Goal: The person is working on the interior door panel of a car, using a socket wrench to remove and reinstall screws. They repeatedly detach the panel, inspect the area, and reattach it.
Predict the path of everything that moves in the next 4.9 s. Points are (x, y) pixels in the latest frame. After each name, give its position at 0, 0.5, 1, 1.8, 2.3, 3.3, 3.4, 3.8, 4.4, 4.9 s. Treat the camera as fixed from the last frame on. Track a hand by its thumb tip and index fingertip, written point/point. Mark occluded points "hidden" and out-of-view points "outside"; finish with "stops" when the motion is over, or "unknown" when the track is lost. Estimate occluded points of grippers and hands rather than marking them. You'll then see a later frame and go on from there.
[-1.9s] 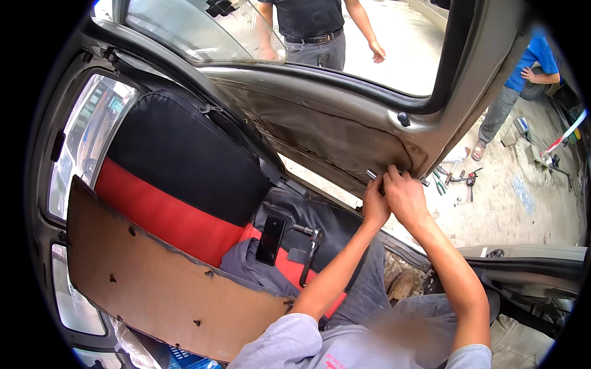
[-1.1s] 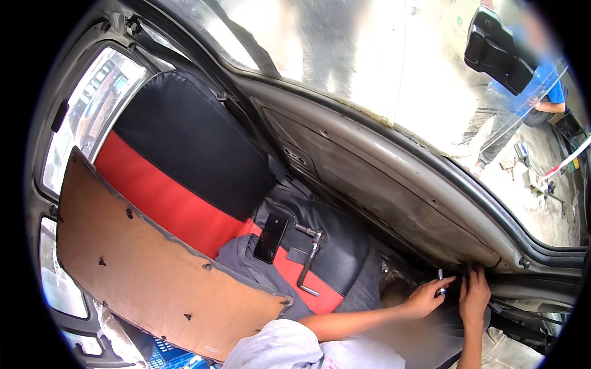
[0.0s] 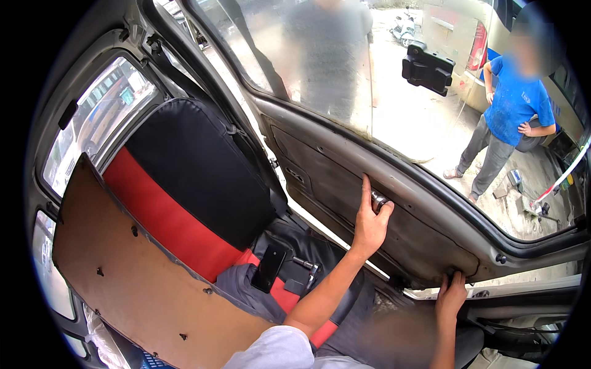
grey sliding van door: (369, 164) (365, 167) (386, 182) (371, 169) (376, 191) stops
ratchet wrench with black handle: (375, 214) (370, 303) (341, 294) (343, 294) (349, 300) (348, 304) stops
left hand: (390, 206)/(365, 178) (387, 291)/(383, 276) (357, 281)/(354, 269) (357, 281)/(355, 272) (361, 285)/(360, 275) (369, 289)/(368, 280) stops
right hand: (446, 277)/(454, 275) (443, 273)/(450, 270) (441, 277)/(449, 276) (423, 266)/(438, 259) (394, 318)/(400, 312) (393, 323)/(397, 320) (395, 322)/(399, 318) (402, 314)/(407, 311) (408, 309)/(411, 305) (408, 304)/(412, 299)

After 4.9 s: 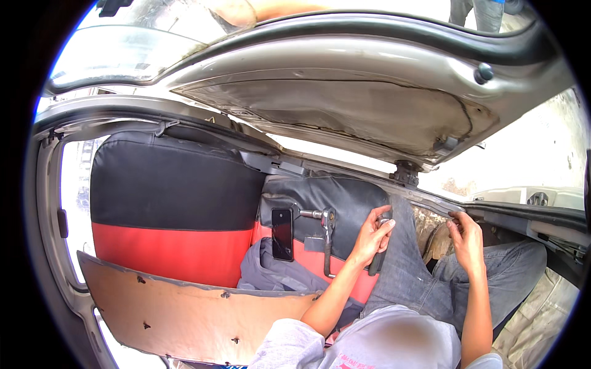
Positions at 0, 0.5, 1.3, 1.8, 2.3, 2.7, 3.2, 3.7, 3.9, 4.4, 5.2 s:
grey sliding van door: (328, 69) (328, 69) (328, 69) (328, 69) (328, 69) (328, 69) (328, 69) (328, 69) (328, 69) (328, 69) (355, 74)
right hand: (451, 224)/(454, 216) (440, 228)/(443, 218) (430, 233)/(433, 224) (427, 241)/(430, 232) (425, 238)/(428, 230) (429, 236)/(433, 227) (429, 236)/(432, 227) (428, 236)/(431, 228) (428, 236)/(431, 227) (407, 236)/(410, 225) (478, 122)/(492, 55)

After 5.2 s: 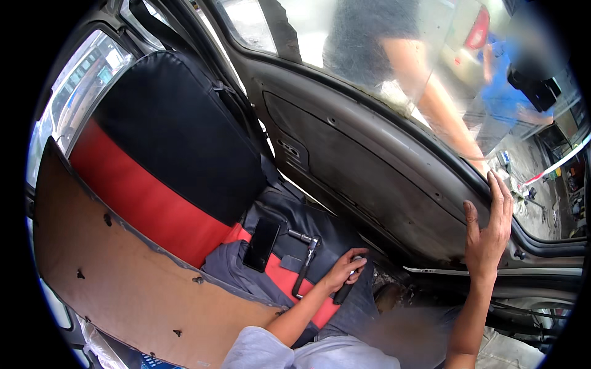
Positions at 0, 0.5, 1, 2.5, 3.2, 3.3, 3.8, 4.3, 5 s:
grey sliding van door: (383, 143) (389, 161) (388, 158) (391, 154) (387, 178) (387, 179) (370, 136) (315, 102) (301, 97)
ratchet wrench with black handle: (350, 280) (349, 279) (350, 279) (330, 262) (322, 265) stops
left hand: (365, 260)/(368, 252) (364, 260)/(367, 251) (362, 256)/(364, 250) (338, 237)/(334, 230) (331, 238)/(330, 231) stops
right hand: (472, 203)/(493, 175) (478, 211)/(495, 186) (479, 206)/(494, 187) (474, 202)/(491, 186) (468, 209)/(489, 189) (467, 208)/(488, 188) (411, 121)/(419, 123) (328, 81)/(331, 76) (306, 70)/(313, 63)

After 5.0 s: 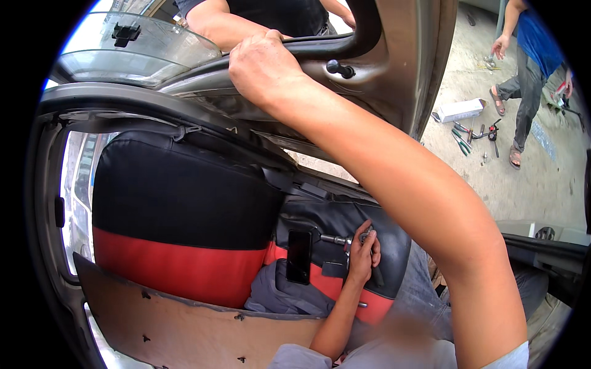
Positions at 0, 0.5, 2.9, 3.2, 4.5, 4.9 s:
grey sliding van door: (282, 88) (358, 90) (467, 181) (481, 186) (445, 142) (370, 140)
ratchet wrench with black handle: (371, 260) (366, 255) (341, 266) (348, 260) (352, 263) (359, 262)
left hand: (372, 232)/(371, 222) (370, 230)/(370, 221) (351, 231)/(351, 222) (342, 233)/(344, 223) (348, 233)/(350, 224) (356, 234)/(355, 225)
right hand: (245, 70)/(249, 57) (346, 55)/(353, 47) (486, 160)/(518, 141) (467, 171)/(502, 155) (424, 130)/(457, 112) (459, 140)/(486, 114)

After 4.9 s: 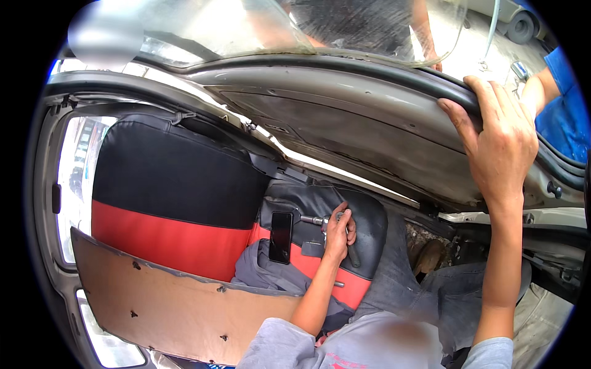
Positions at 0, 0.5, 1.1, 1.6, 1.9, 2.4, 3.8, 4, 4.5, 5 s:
grey sliding van door: (365, 97) (345, 93) (347, 91) (346, 88) (350, 93) (375, 85) (363, 120) (362, 119) (351, 117) (351, 117)
ratchet wrench with black handle: (348, 240) (350, 239) (351, 239) (342, 249) (321, 259) (338, 262) (339, 267) (340, 264) (320, 264) (297, 183)
left hand: (348, 210)/(347, 203) (352, 210)/(351, 203) (351, 209)/(349, 203) (351, 221)/(346, 211) (337, 242)/(330, 233) (351, 260)/(344, 244) (355, 255)/(347, 239) (357, 256)/(348, 238) (344, 238)/(344, 231) (291, 168)/(298, 163)
right hand: (448, 103)/(473, 81) (442, 96)/(468, 74) (441, 99)/(468, 76) (444, 98)/(470, 74) (441, 98)/(468, 74) (387, 73)/(424, 62) (466, 141)/(492, 122) (486, 154)/(502, 111) (424, 264)/(425, 251) (309, 183)/(321, 178)

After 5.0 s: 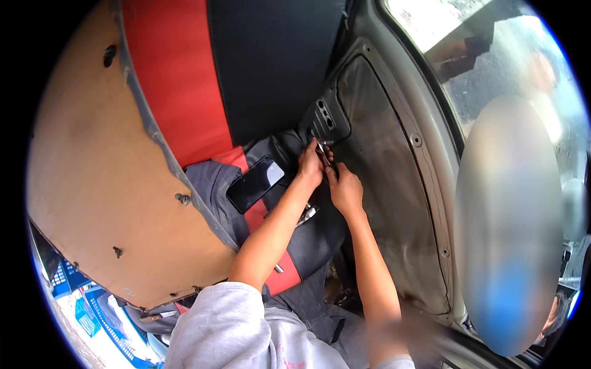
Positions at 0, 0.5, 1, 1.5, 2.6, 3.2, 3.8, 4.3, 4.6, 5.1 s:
grey sliding van door: (443, 189) (443, 189) (441, 191) (439, 181) (448, 157) (437, 193) (443, 132) (439, 181) (435, 193) (440, 186)
ratchet wrench with black handle: (328, 163) (273, 194) (268, 218) stops
left hand: (312, 139)/(320, 141) (288, 191)/(287, 182) (396, 223)/(396, 187) (437, 216)/(433, 179) (478, 277)/(489, 250) (470, 307)/(484, 284) (492, 244)/(490, 231) (478, 296)/(485, 274) (470, 308)/(482, 285) (474, 301)/(484, 282)
right hand: (328, 170)/(335, 174) (411, 306)/(412, 307) (412, 302)/(412, 307) (406, 293)/(414, 295) (411, 281)/(413, 282) (406, 297)/(407, 301) (408, 259)/(416, 262) (428, 302)/(432, 301) (387, 301)/(391, 294) (404, 292)/(405, 293)

